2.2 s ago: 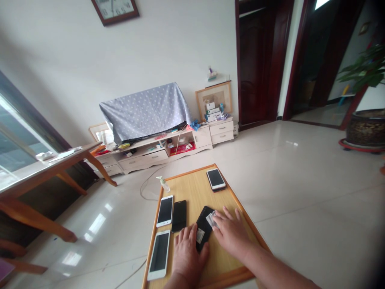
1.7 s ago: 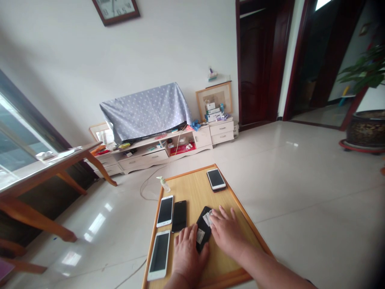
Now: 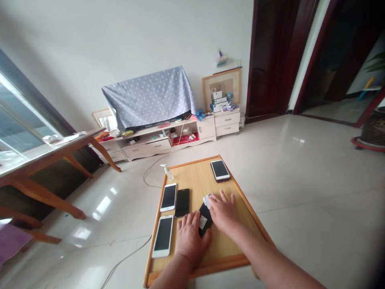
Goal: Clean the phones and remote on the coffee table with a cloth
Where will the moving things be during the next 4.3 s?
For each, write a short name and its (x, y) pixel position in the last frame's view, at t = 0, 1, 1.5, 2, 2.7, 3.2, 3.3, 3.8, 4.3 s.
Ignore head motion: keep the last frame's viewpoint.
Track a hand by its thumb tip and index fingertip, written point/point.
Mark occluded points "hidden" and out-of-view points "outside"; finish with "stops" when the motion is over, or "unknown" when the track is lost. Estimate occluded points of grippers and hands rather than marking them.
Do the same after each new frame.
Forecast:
small white cleaning wipe: (208, 201) (217, 210) (217, 211) (203, 224) (204, 226) (200, 228) (202, 224) (192, 230) (188, 230)
left hand: (207, 230)/(201, 213) (212, 234)/(204, 216) (210, 235)/(203, 217) (205, 240)/(198, 222) (196, 254)/(188, 230) (192, 256)/(186, 235) (191, 256)/(186, 235) (188, 255)/(185, 237) (189, 251)/(186, 237)
right hand: (211, 206)/(207, 199) (223, 218)/(216, 211) (223, 218)/(217, 210) (210, 234)/(201, 223) (209, 236)/(202, 225) (202, 237)/(200, 227) (201, 236)/(201, 224) (196, 239)/(194, 229) (193, 238)/(189, 231)

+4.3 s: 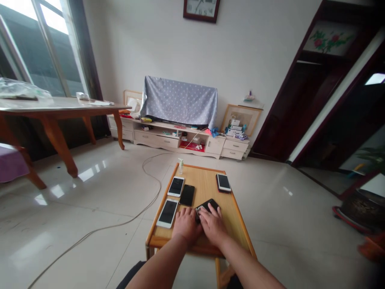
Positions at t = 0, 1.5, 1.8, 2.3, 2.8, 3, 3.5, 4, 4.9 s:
small white cleaning wipe: (199, 210) (208, 205) (208, 207) (201, 213) (210, 209) (199, 216) (212, 208) (203, 215) (211, 214)
right hand: (204, 216)/(199, 212) (209, 209)/(206, 205) (209, 214)/(205, 209) (207, 217)/(203, 212) (212, 216)/(207, 211) (208, 221)/(203, 215) (215, 215)/(210, 209) (210, 221)/(205, 215) (215, 221)/(211, 215)

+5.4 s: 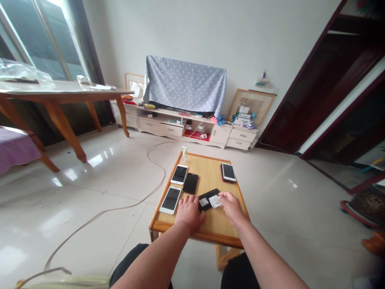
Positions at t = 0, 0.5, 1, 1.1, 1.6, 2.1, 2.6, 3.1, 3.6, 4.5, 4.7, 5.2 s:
small white cleaning wipe: (215, 201) (211, 200) (217, 198) (210, 200) (210, 199) (213, 194) (203, 195) (217, 191) (215, 198) (210, 202) (215, 198) (209, 197)
right hand: (222, 197)/(220, 195) (213, 196)/(213, 197) (218, 200)/(214, 199) (215, 204)/(210, 200) (213, 207)/(209, 199) (213, 202)/(210, 194) (208, 200)/(203, 193) (216, 198)/(213, 191) (215, 206)/(213, 198) (213, 213)/(209, 203) (214, 207)/(212, 200) (212, 201)/(206, 197)

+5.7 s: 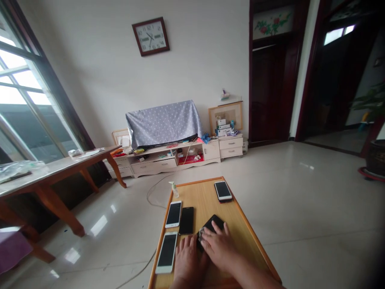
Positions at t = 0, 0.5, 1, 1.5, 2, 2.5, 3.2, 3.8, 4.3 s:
small white cleaning wipe: (202, 234) (213, 219) (209, 223) (203, 231) (209, 230) (221, 224) (214, 233) (221, 225) (213, 233)
right hand: (204, 239)/(200, 234) (211, 229)/(208, 223) (208, 232)/(205, 225) (205, 238)/(200, 230) (211, 239)/(206, 231) (221, 237)/(216, 229) (216, 244)/(211, 235) (220, 237)/(216, 228) (214, 243)/(210, 235)

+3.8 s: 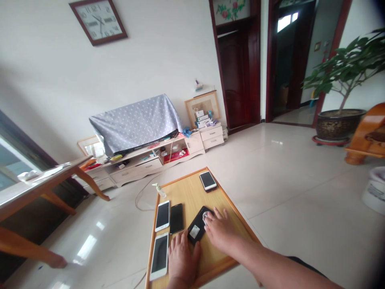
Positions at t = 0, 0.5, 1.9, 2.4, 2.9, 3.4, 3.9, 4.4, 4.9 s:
small white cleaning wipe: (206, 216) (199, 226) (198, 219) (197, 223) (191, 231) (188, 233) (192, 221) (191, 220) (185, 230)
right hand: (205, 228)/(202, 220) (200, 236)/(196, 228) (197, 229)/(195, 225) (196, 234)/(193, 230) (193, 240)/(189, 235) (191, 238)/(187, 234) (193, 230)/(190, 225) (190, 228)/(189, 224) (187, 233)/(184, 229)

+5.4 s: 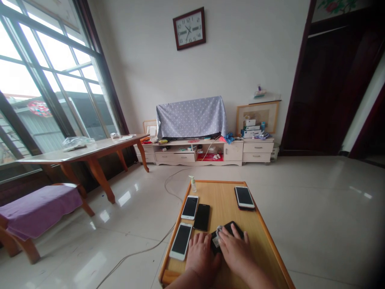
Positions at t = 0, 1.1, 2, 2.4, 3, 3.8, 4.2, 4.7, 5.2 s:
small white cleaning wipe: (220, 230) (228, 237) (224, 243) (225, 240) (223, 234) (221, 228) (222, 226) (224, 226) (221, 235)
right hand: (222, 239)/(218, 231) (229, 250)/(226, 240) (226, 257)/(222, 246) (226, 253)/(223, 242) (225, 247)/(221, 238) (221, 239)/(218, 232) (221, 235)/(218, 230) (223, 234)/(221, 228) (222, 245)/(219, 237)

